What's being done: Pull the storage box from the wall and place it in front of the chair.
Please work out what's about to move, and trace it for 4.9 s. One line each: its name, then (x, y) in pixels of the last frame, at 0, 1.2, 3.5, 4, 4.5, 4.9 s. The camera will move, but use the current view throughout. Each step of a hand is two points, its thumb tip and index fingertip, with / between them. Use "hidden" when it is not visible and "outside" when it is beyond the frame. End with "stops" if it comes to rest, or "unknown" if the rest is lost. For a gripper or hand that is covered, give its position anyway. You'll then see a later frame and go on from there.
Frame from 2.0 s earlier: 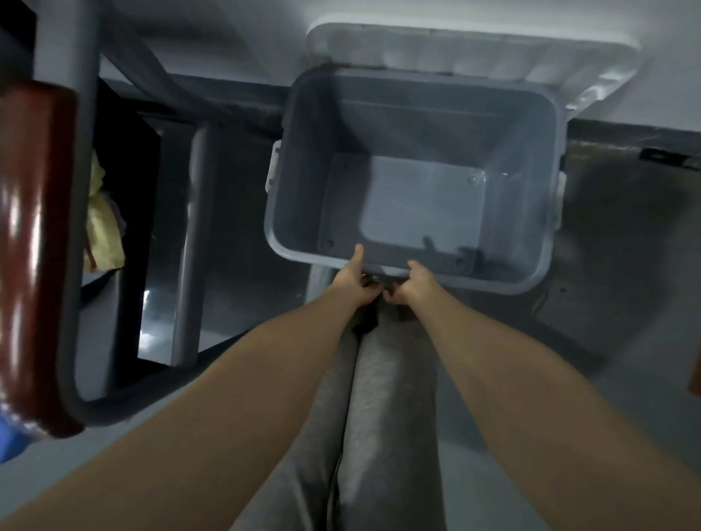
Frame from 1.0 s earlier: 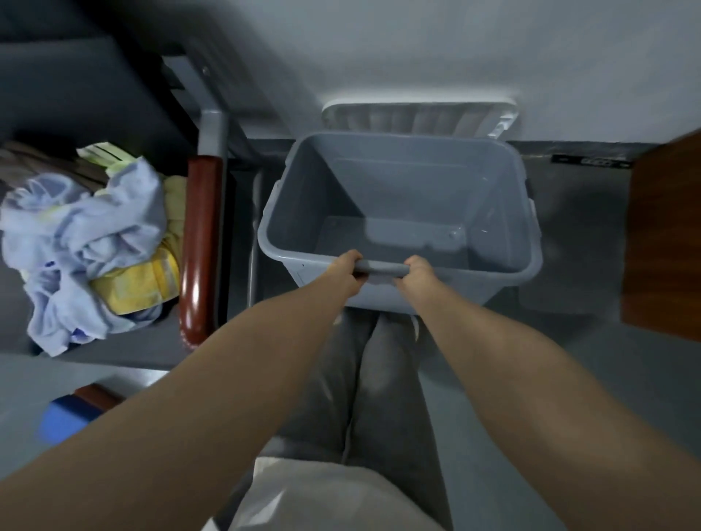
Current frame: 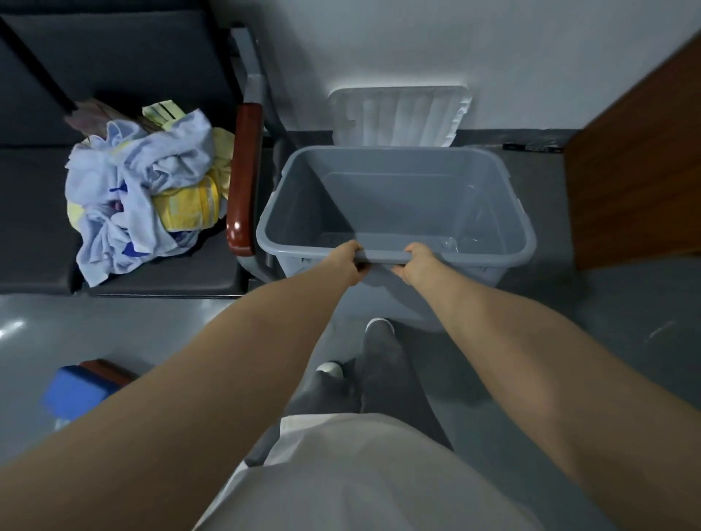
gray plastic storage box: (394, 214) (285, 413) hidden hidden (163, 368) (163, 368)
left hand: (367, 248)/(363, 254) (241, 501)/(235, 509) unknown
right hand: (402, 249)/(402, 255) (292, 477)/(285, 494) unknown

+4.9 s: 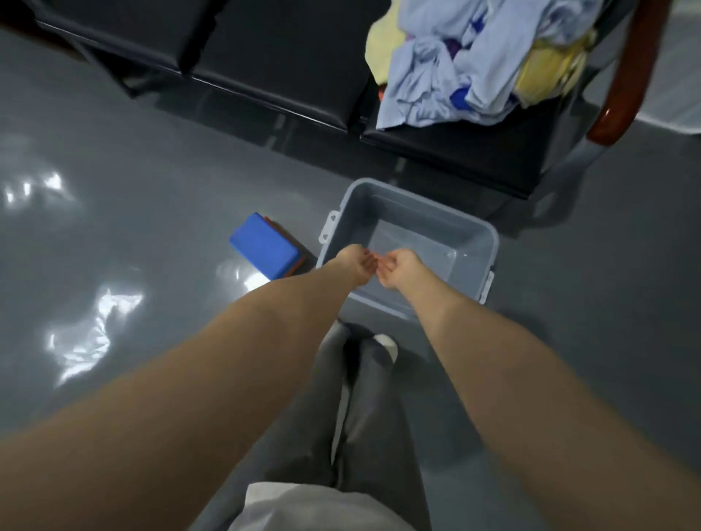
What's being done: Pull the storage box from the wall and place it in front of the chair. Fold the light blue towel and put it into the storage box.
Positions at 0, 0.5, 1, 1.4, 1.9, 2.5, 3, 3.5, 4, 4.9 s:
left hand: (361, 254)/(379, 257) (216, 191)/(211, 188) (141, 136)/(137, 129) (179, 68)/(174, 63) outside outside outside outside outside outside
right hand: (392, 256)/(373, 252) (242, 197)/(223, 190) (179, 139)/(152, 134) (221, 86)/(199, 71) outside outside outside outside outside outside

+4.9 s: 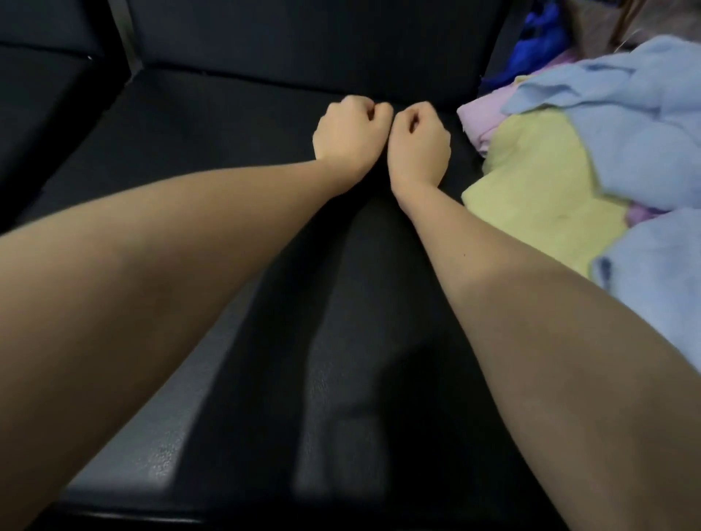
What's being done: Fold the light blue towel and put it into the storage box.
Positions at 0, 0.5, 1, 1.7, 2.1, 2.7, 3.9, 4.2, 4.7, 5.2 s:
light blue towel: (657, 274) (657, 274) (657, 274) (617, 295) (496, 271) (316, 236) (338, 278) (340, 274) (364, 299) (387, 322)
left hand: (376, 105)/(371, 135) (418, 117)/(422, 146) (643, 249)/(683, 188) outside unknown
right hand: (409, 110)/(400, 119) (452, 120)/(442, 113) (672, 193)/outside outside unknown

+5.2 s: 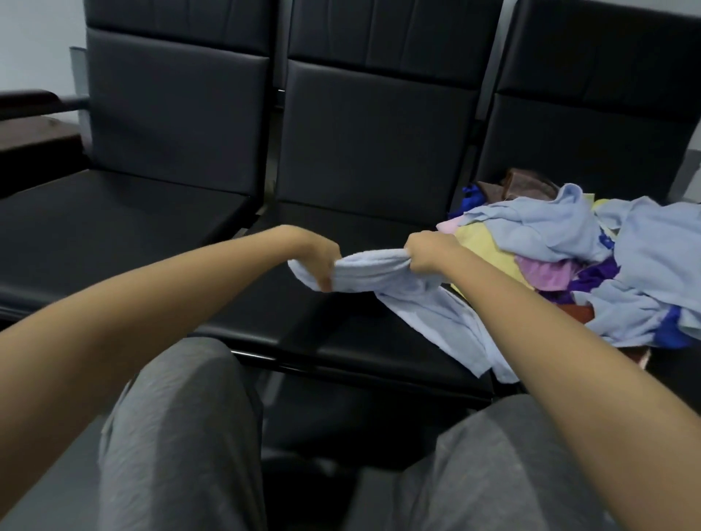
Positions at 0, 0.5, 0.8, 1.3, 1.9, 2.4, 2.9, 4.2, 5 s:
light blue towel: (405, 290) (411, 299) (406, 289) (408, 265) (364, 143) (358, 290) (358, 284) (357, 299) (357, 275)
left hand: (327, 289)/(319, 283) (328, 300)/(327, 288) (342, 265)/(342, 261) (337, 231)/(346, 228) (313, 125)/(321, 124) (334, 283)/(308, 303) (318, 259)/(320, 256) (298, 218)/(295, 222) (298, 217)/(290, 218)
right hand: (422, 262)/(418, 266) (401, 299)/(412, 285) (404, 266)/(405, 273) (412, 227)/(409, 213) (418, 139)/(406, 120) (410, 301)/(409, 305) (419, 251)/(418, 254) (390, 223)/(382, 223) (396, 198)/(394, 196)

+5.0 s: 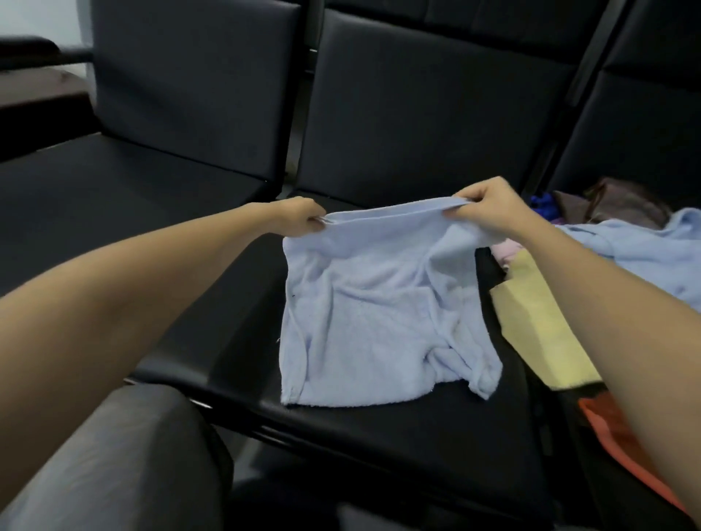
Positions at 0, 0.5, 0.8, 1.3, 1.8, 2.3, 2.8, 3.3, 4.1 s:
light blue towel: (381, 304) (385, 293) (387, 295) (430, 139) (379, 324) (374, 324) (353, 283) (375, 297) (370, 360)
left hand: (315, 222)/(304, 224) (304, 187)/(294, 196) (313, 206)/(313, 212) (322, 53)/(340, 43) (254, 260)/(261, 269) (319, 256)/(316, 235) (363, 278)/(357, 259) (301, 299)/(323, 280) (326, 402)/(330, 405)
right hand: (444, 212)/(442, 210) (496, 250)/(498, 251) (515, 242)/(511, 236) (596, 95)/(577, 74) (545, 307)/(533, 311) (477, 289)/(482, 271) (455, 277)/(446, 267) (451, 331)/(423, 307) (427, 405)/(413, 384)

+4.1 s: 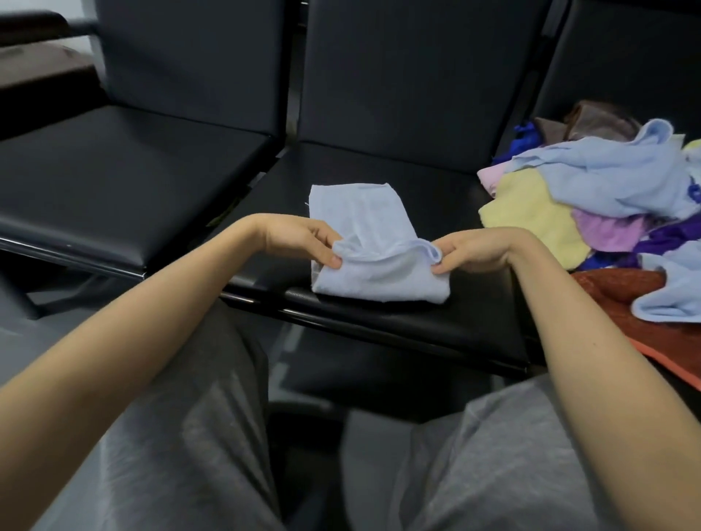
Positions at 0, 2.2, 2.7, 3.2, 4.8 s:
light blue towel: (375, 250) outside (638, 503) outside outside
right hand: (423, 276)/(412, 274) outside (666, 492)/(669, 490) (631, 513)/(636, 520) (671, 361)/(655, 369)

